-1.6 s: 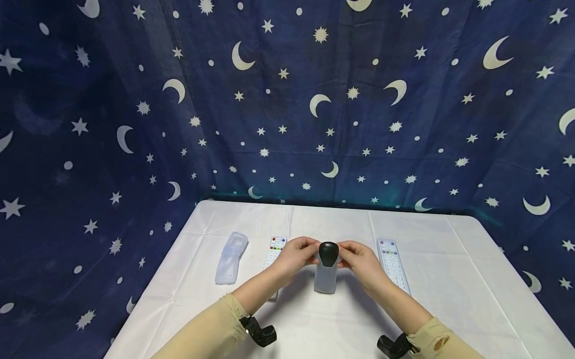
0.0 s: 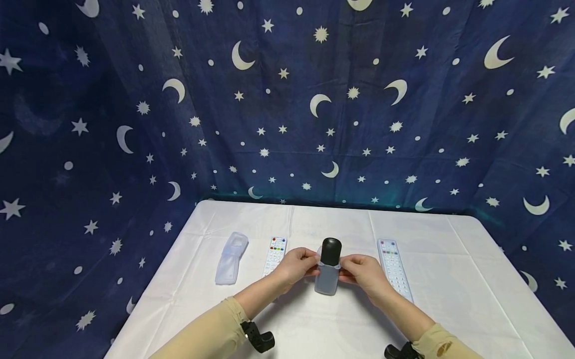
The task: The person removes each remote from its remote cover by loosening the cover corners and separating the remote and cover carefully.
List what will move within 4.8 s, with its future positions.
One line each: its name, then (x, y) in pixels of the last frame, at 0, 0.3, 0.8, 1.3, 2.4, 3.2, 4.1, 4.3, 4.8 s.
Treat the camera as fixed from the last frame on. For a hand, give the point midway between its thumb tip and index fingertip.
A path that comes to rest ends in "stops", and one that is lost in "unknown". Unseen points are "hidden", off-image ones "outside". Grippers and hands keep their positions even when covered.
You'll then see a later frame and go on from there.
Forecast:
left hand: (322, 261) (322, 263) (323, 266) (327, 266) (320, 259) (318, 261) (336, 264) (337, 272) (331, 270)
right hand: (341, 265) (341, 268) (341, 267) (341, 266) (332, 238) stops

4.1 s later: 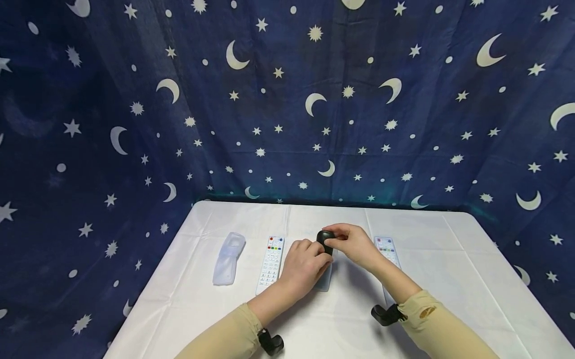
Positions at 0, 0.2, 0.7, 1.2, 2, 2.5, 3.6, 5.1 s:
short translucent remote cover: (326, 276) (328, 278) (326, 279) (322, 276) (325, 266) (321, 265) (319, 271) (319, 272)
left hand: (333, 262) (334, 270) (328, 269) (318, 258) (321, 260) (321, 257) (315, 265) (315, 280)
right hand: (326, 237) (328, 237) (330, 239) (331, 243) (333, 233) (334, 229) stops

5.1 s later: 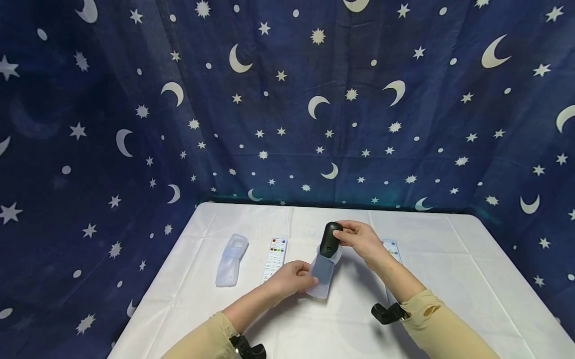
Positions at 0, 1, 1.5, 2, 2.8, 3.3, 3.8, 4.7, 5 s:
black remote control: (327, 252) (329, 247) (327, 247) (329, 247) (329, 248) (329, 246) (329, 245) (346, 228) (345, 232)
short translucent remote cover: (322, 273) (323, 276) (320, 277) (321, 278) (320, 281) (318, 286) (319, 286) (312, 280) (306, 275)
left hand: (318, 282) (321, 281) (320, 275) (323, 273) (322, 280) (322, 277) (321, 278) (312, 272) (306, 266)
right hand: (336, 229) (336, 228) (334, 227) (337, 228) (336, 228) (336, 229) (337, 227) (362, 209) (355, 219)

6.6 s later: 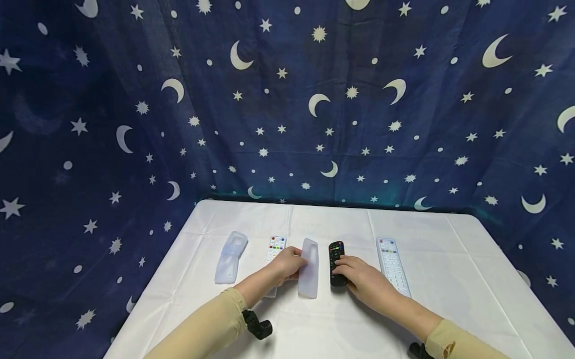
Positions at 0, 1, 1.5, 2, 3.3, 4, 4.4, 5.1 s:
black remote control: (338, 264) (340, 269) (339, 270) (361, 271) stops
white remote control: (393, 267) (393, 267) (393, 267) (393, 267) (393, 267) (400, 276) (402, 276) (401, 267)
long translucent remote cover: (394, 270) (394, 270) (394, 270) (394, 270) (394, 270) (402, 279) (403, 280) (403, 270)
left hand: (309, 262) (303, 264) (306, 257) (320, 250) (391, 260) (394, 269) (389, 271) (385, 257)
right hand: (343, 279) (346, 286) (355, 278) (369, 263) (407, 251) (407, 266) (405, 268) (402, 258)

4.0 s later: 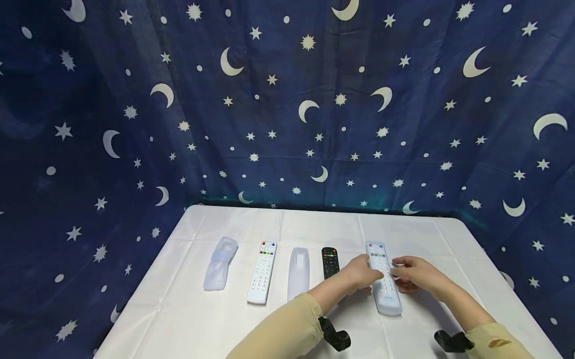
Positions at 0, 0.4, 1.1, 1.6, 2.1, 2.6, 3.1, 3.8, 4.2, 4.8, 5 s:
white remote control: (383, 277) (384, 278) (383, 269) (388, 250) (385, 238) (388, 239) (396, 245) (414, 269) (401, 259) (392, 251) (394, 250)
long translucent remote cover: (384, 280) (386, 281) (385, 272) (389, 252) (385, 240) (389, 241) (396, 247) (416, 269) (404, 262) (395, 254) (396, 253)
left hand: (382, 272) (378, 274) (374, 260) (373, 245) (373, 238) (374, 242) (379, 250) (384, 262) (371, 249) (373, 248) (373, 244)
right hand: (395, 268) (393, 271) (390, 261) (387, 246) (386, 242) (386, 245) (397, 251) (397, 261) (392, 253) (384, 253) (384, 254)

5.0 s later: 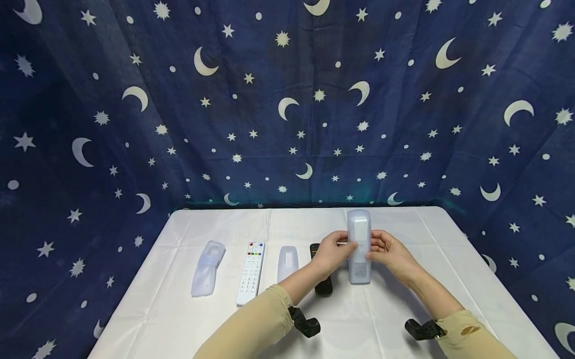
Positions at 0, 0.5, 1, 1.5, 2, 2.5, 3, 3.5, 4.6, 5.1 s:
left hand: (358, 238) (358, 222) (359, 221) (357, 221) (359, 224) (359, 225) (357, 231) (357, 236) (357, 239) (356, 242)
right hand: (369, 247) (368, 240) (370, 218) (373, 218) (375, 223) (379, 225) (377, 227) (379, 235) (380, 239) (378, 241)

